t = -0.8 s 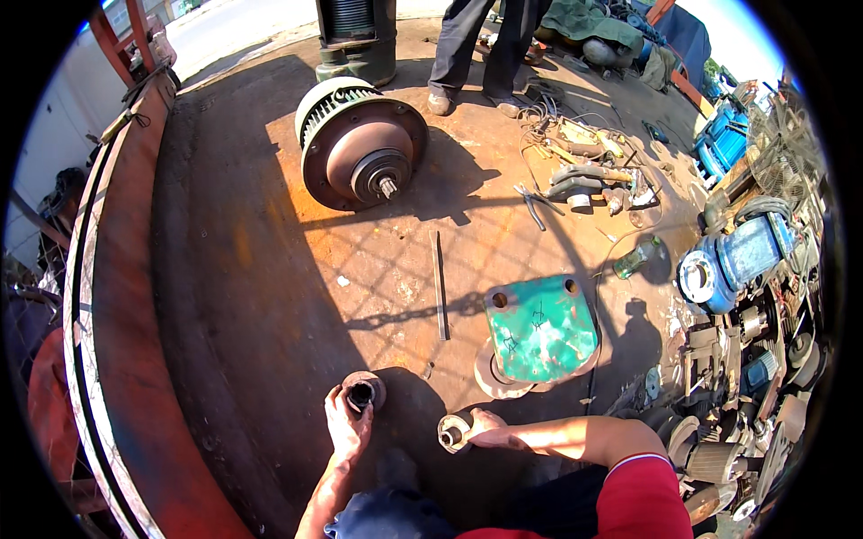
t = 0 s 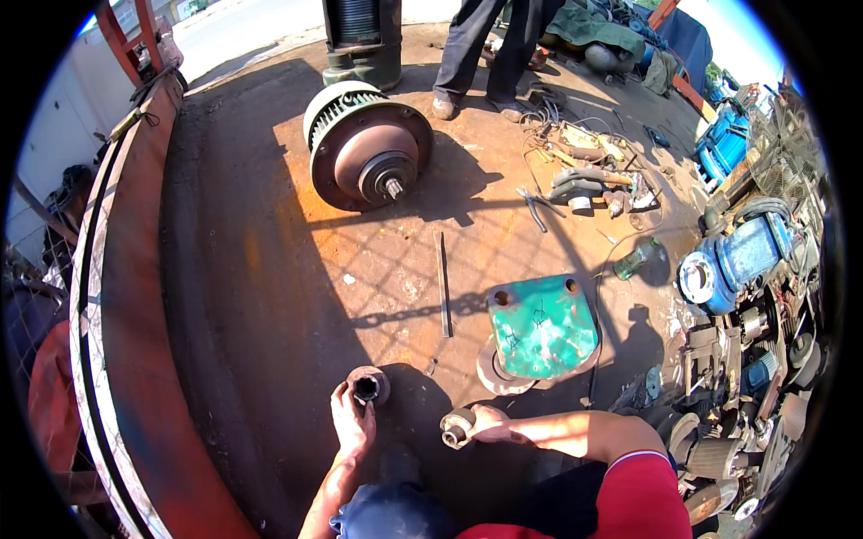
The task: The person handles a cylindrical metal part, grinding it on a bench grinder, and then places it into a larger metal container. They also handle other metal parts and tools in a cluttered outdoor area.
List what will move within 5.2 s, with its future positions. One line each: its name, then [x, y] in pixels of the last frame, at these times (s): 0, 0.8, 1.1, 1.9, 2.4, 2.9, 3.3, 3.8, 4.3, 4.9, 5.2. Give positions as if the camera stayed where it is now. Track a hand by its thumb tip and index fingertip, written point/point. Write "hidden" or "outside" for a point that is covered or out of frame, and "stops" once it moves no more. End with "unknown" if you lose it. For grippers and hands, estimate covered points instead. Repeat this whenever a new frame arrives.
dark steel splined coupling with ringed flange: [368, 387] [366, 387] [365, 386] [392, 411] [401, 383] [398, 381] [399, 380] [381, 372] [376, 376] [403, 373] [403, 373]
pale metal splined coupling: [458, 429] [453, 421] [456, 421] [455, 420] [454, 419] [454, 419] [454, 419] [454, 419] [453, 419] [460, 417] [453, 405]
left hand: [368, 406]/[352, 385] [379, 402]/[347, 375] [380, 395]/[351, 372] [371, 393]/[392, 388] [357, 387]/[371, 387] [387, 408]/[384, 393] [405, 401]/[385, 376] [380, 370]/[363, 358] [377, 383]/[352, 366] [404, 397]/[394, 389] [440, 424]/[440, 415]
right hand: [464, 434]/[472, 416] [468, 451]/[463, 446] [469, 455]/[465, 449] [414, 426]/[403, 393] [405, 390]/[412, 364] [429, 383]/[421, 364] [460, 400]/[457, 385] [477, 408]/[471, 395] [466, 416]/[465, 409] [477, 406]/[471, 410] [477, 417]/[466, 404]

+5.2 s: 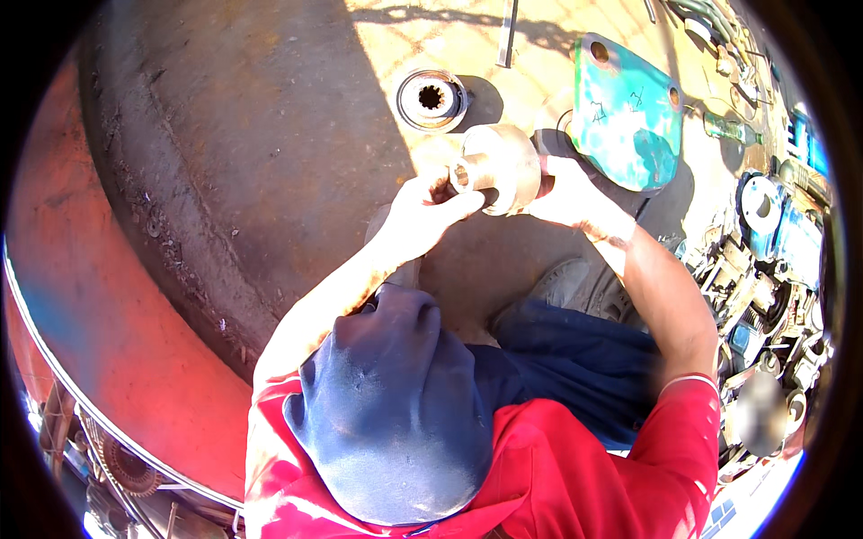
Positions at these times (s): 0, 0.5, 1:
left hand: [477, 199]/[476, 181] [510, 191]/[472, 164] [513, 211]/[472, 174]
right hand: [520, 198]/[507, 171] [481, 198]/[477, 134] [490, 220]/[480, 140]

